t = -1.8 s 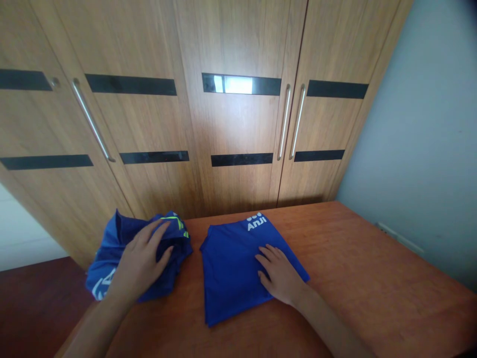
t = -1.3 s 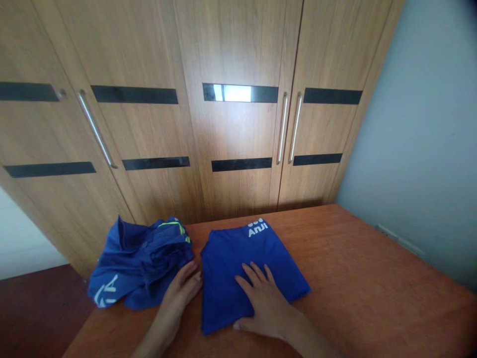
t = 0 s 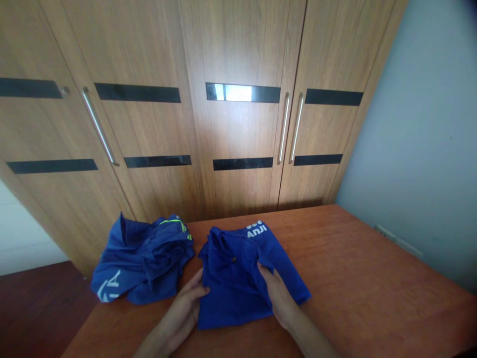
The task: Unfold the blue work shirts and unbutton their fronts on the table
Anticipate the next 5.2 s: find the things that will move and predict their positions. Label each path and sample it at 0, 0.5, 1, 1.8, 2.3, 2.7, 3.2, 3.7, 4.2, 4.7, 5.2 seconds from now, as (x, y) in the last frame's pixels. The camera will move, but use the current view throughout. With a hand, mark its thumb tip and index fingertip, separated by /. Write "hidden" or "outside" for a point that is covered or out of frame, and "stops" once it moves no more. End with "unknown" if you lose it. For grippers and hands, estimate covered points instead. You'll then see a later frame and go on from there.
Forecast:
blue work shirt with reflective stripes: (248, 276) (248, 277) (247, 278) (242, 280) (264, 279) (267, 281) (265, 277) (264, 264) (263, 271) (265, 264) (268, 266)
left hand: (214, 286)/(217, 262) (218, 295)/(221, 262) (216, 295)/(220, 260) (214, 279)/(217, 266) (195, 274)/(196, 267) (190, 281)/(198, 262) (201, 239)/(204, 236) (220, 249)/(225, 238) (208, 251)/(213, 252) (194, 207)/(194, 206) (165, 221)/(164, 217)
right hand: (259, 260)/(252, 257) (239, 285)/(228, 268) (245, 271)/(235, 274) (260, 245)/(256, 243) (350, 261)/(350, 263) (347, 270)/(339, 251) (325, 235)/(317, 229) (295, 240)/(287, 229) (297, 242)/(296, 236) (331, 207)/(329, 204) unknown

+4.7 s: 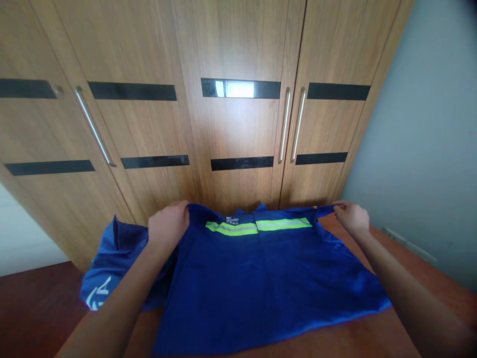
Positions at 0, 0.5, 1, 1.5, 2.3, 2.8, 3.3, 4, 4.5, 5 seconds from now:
blue work shirt with reflective stripes: (265, 271) (267, 273) (265, 273) (265, 273) (271, 278) (276, 294) (270, 297) (266, 288) stops
left hand: (189, 210)/(190, 209) (158, 224)/(158, 220) (203, 254)/(208, 246) (197, 253)/(202, 254) (179, 330)/(178, 347) outside outside (201, 304)/(205, 303) (225, 317)/(228, 328) (237, 334)/(237, 339)

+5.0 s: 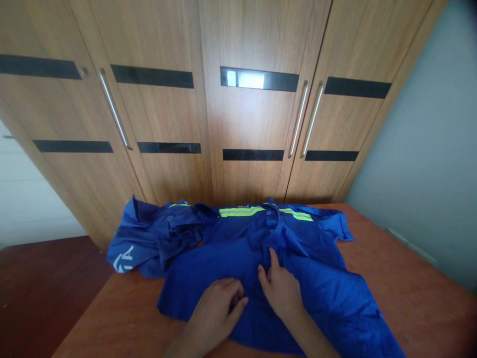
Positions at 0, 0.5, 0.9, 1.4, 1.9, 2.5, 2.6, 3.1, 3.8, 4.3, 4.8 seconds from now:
left hand: (243, 301)/(243, 305) (247, 313)/(245, 302) (226, 296)/(240, 283) (266, 298)/(274, 295) (252, 263)/(255, 267) (244, 264)/(242, 277) (246, 265)/(247, 278) (254, 273)/(253, 282) (259, 281)/(257, 294) (254, 279)/(257, 285) (242, 271)/(240, 285)
right hand: (263, 267)/(270, 250) (269, 261)/(263, 249) (274, 237)/(266, 222) (275, 237)/(269, 228) (274, 239)/(268, 233) (255, 283)/(252, 267) (258, 281)/(253, 266) (262, 281)/(255, 268) (267, 275)/(260, 271) (261, 276)/(259, 291) (305, 273)/(299, 273)

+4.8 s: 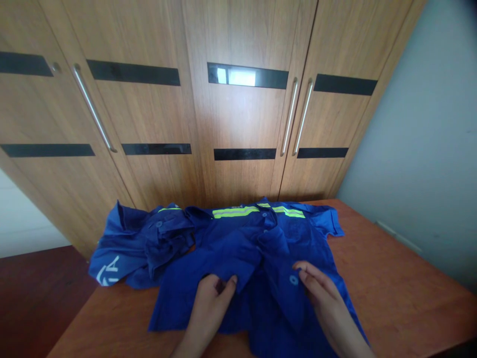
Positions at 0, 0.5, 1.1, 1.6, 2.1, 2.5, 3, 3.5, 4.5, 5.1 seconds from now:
blue work shirt with reflective stripes: (257, 268) (257, 269) (257, 269) (257, 268) (256, 268) (256, 267) (248, 267) stops
left hand: (237, 276)/(235, 291) (206, 291)/(198, 304) (262, 278)/(266, 269) (250, 270)/(259, 265) (249, 266)/(259, 272) (236, 250)/(244, 247) (204, 242)/(209, 251) (219, 246)/(224, 245) (245, 262)/(249, 256) (238, 261)/(250, 260)
right hand: (300, 274)/(295, 274) (308, 265)/(305, 268) (275, 274)/(265, 267) (268, 272)/(259, 269) (265, 268)/(258, 262) (279, 257)/(269, 250) (294, 236)/(285, 232) (272, 260)/(257, 255) (257, 256)/(251, 258) (252, 258)/(246, 257)

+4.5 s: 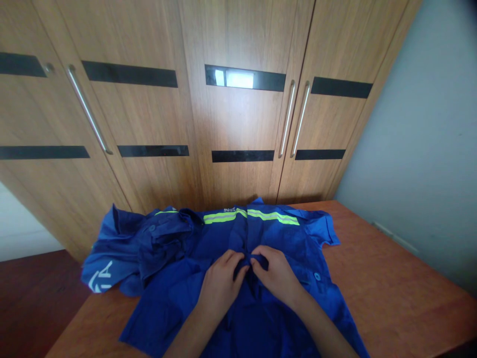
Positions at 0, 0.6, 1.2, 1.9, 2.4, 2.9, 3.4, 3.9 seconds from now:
left hand: (243, 266)/(247, 260) (236, 265)/(248, 264) (237, 263)/(248, 259) (221, 253)/(224, 265) (231, 256)/(230, 273) (231, 256)/(223, 274) (232, 255)/(228, 268) (254, 254)/(260, 240)
right hand: (255, 260)/(249, 262) (250, 262)/(244, 261) (259, 255)/(252, 251) (297, 262)/(287, 263) (261, 258)/(255, 253) (283, 240)/(280, 238) (268, 256)/(262, 252) (265, 247)/(259, 249)

